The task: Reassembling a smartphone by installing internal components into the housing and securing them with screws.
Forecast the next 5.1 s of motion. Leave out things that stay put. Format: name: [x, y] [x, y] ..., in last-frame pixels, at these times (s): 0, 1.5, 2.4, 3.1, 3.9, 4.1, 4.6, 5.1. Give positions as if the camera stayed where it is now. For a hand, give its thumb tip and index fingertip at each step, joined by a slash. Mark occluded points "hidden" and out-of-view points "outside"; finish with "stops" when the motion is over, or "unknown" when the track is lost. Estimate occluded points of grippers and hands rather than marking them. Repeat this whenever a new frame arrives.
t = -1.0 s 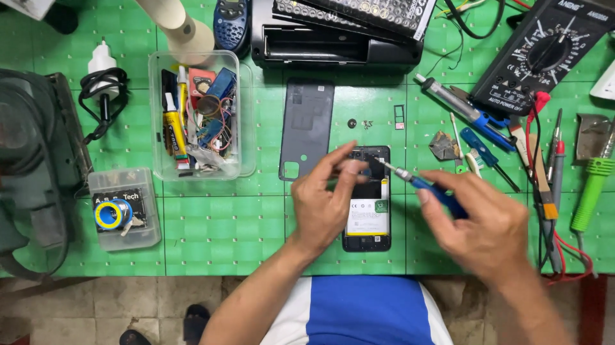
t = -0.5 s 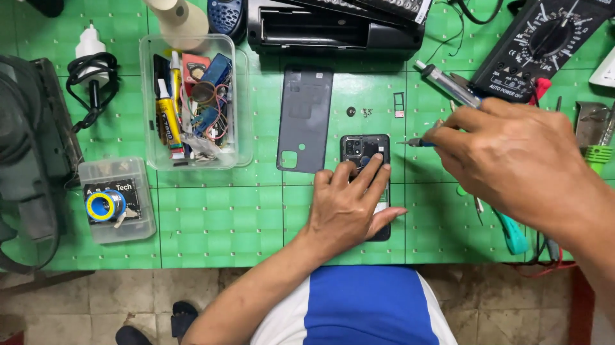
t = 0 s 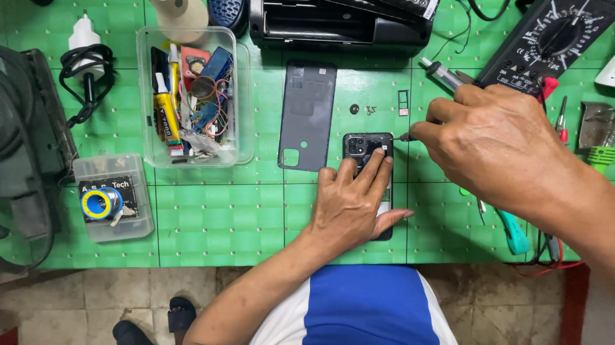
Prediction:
right hand: [440, 127]/[450, 150] [436, 125]/[421, 125] [432, 126]/[420, 127] [436, 139]/[435, 152] [433, 131]/[417, 133] [432, 135]/[425, 143] [441, 136]/[433, 147] [425, 130]/[418, 131]

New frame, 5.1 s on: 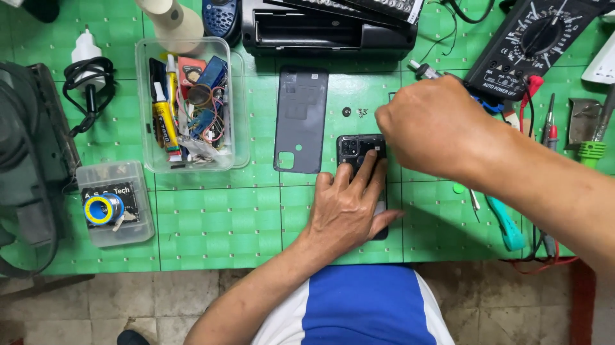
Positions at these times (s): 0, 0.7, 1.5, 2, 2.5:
blue-handled precision screwdriver: hidden [425, 116] [421, 123] [413, 123] [418, 126]
left hand: [404, 212]/[381, 162] [325, 240]/[310, 218] [304, 229]/[303, 221] [306, 228]/[302, 218] [382, 148]/[375, 108]
right hand: [414, 130]/[408, 132] [428, 124]/[428, 111] [417, 122]/[414, 112] [412, 122]/[407, 114] [416, 125]/[411, 118]

